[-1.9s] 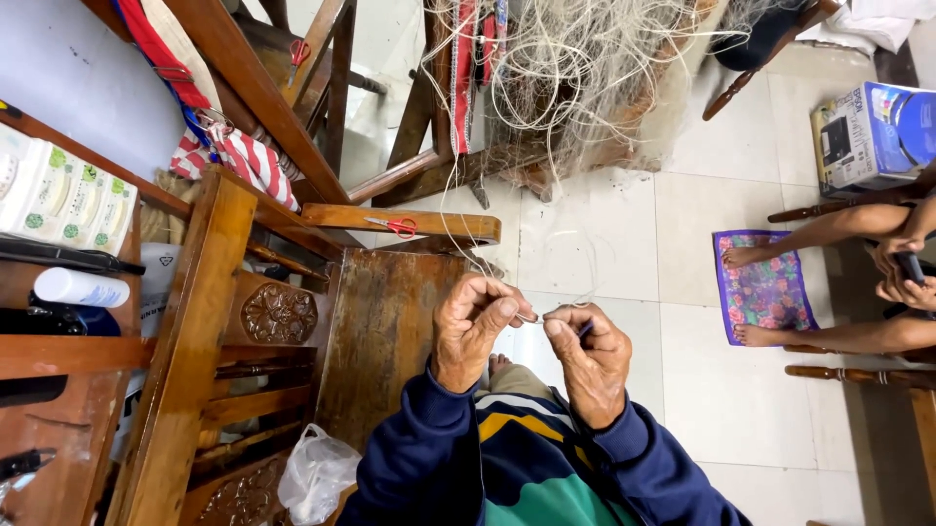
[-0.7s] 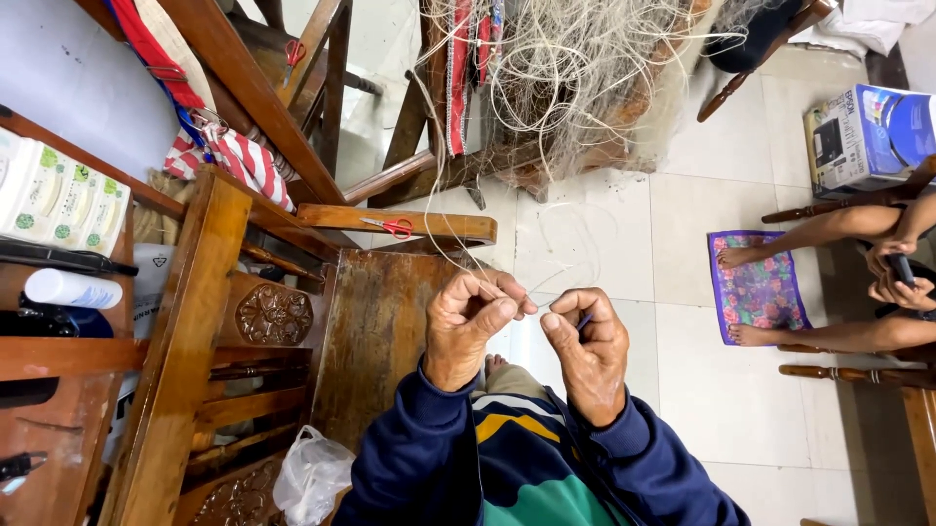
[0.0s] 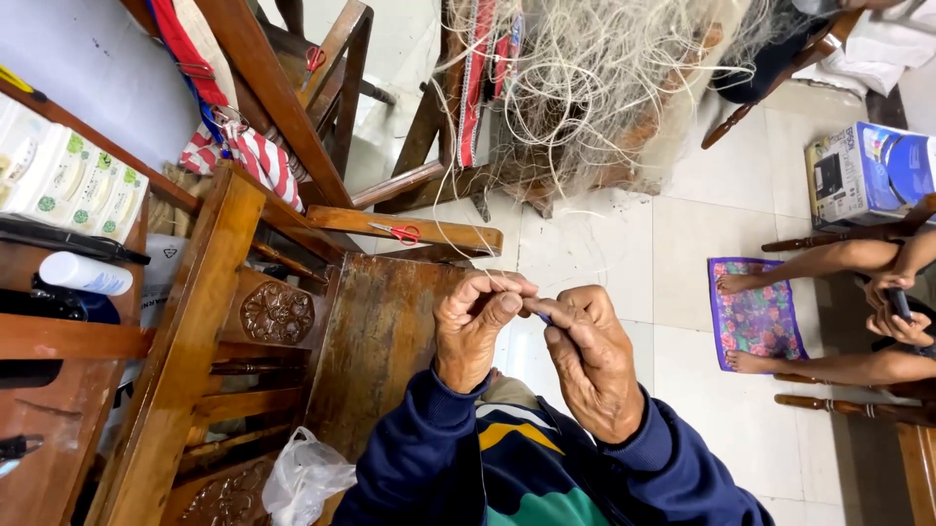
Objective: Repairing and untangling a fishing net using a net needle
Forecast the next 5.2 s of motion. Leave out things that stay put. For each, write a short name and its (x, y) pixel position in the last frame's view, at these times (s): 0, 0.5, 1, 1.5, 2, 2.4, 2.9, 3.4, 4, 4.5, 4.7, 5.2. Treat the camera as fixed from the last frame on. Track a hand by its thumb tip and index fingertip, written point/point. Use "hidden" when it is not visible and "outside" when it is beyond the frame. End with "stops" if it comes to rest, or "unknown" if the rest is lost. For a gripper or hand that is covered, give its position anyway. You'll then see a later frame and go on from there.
blue net needle: (547, 320) (526, 321) (529, 344) (543, 346) (540, 349) (540, 357) (544, 356) (547, 357) (557, 351) stops
white fishing net line: (480, 270) (475, 265) (489, 262) (503, 270) (502, 270) (501, 267) (497, 268) (502, 272) (493, 270) (494, 269) (499, 271) (505, 270)
left hand: (515, 298)/(517, 295) (494, 288)/(503, 285) (515, 287)/(525, 285) (520, 293)/(525, 287) (522, 292)/(528, 291) (534, 291)/(544, 284) (524, 294)/(527, 290) (532, 299)/(534, 295) (526, 295)/(525, 291) (521, 289)/(524, 287) (533, 292)/(535, 289) (535, 290)/(540, 286)
right hand: (555, 329)/(532, 300) (525, 328)/(530, 317) (525, 328)/(533, 316) (541, 330)/(548, 321) (541, 342)/(538, 339) (535, 340)/(538, 326) (540, 333)/(542, 321) (544, 333)/(550, 319) (551, 323)/(561, 312) (547, 323)/(554, 312) (542, 324)/(550, 313) (553, 323)/(561, 310)

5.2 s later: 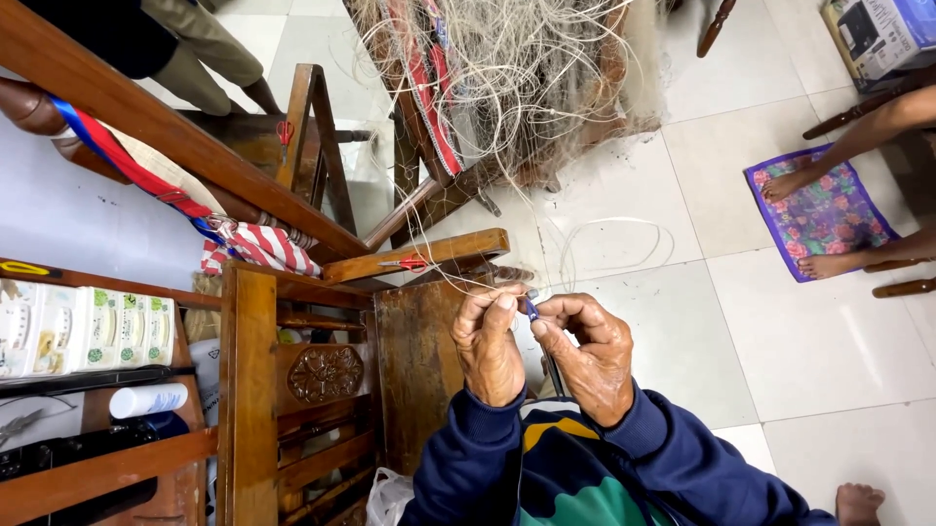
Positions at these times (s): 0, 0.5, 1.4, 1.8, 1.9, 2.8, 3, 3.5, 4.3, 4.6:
blue net needle: (546, 348) (554, 333) (538, 351) (547, 347) (544, 344) (528, 334) (528, 332) (532, 333) (523, 327) (524, 309)
white fishing net line: (477, 286) (478, 285) (483, 288) (488, 298) (491, 296) (488, 284) (484, 283) (487, 279) (496, 274) (488, 278)
left hand: (511, 296)/(517, 289) (513, 297)/(519, 291) (520, 298)/(522, 295) (533, 309)/(534, 301) (532, 309)/(534, 301) (514, 298)/(518, 293) (512, 299)/(516, 294) (511, 296)/(515, 292) (519, 292)/(528, 292) (515, 292)/(523, 293)
right hand: (539, 323)/(543, 307) (544, 309)/(548, 296) (538, 315)/(551, 297) (552, 305)/(566, 298) (549, 303)/(565, 293) (531, 293)/(530, 265) (531, 291)/(527, 257) (534, 288)/(525, 261) (535, 292)/(541, 268) (583, 274)/(564, 256)

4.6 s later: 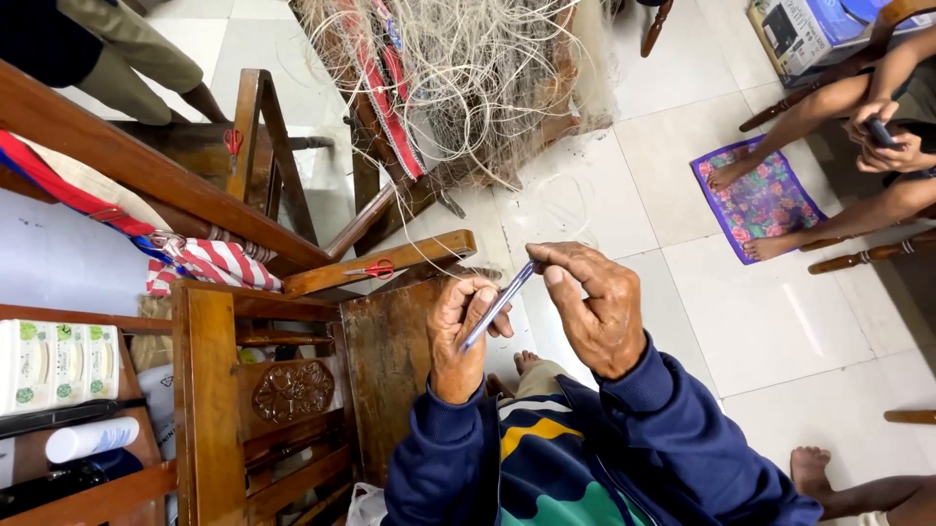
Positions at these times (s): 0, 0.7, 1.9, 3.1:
blue net needle: (497, 305) (490, 304) (610, 330) hidden
white fishing net line: (459, 278) (448, 272) (420, 287) (452, 292)
left hand: (487, 290)/(495, 290) (477, 291)/(485, 289) (446, 301)/(462, 302) (482, 305)/(497, 302)
right hand: (553, 266)/(534, 250) (537, 282)/(543, 271) (681, 363)/(702, 369) (572, 309)/(547, 264)

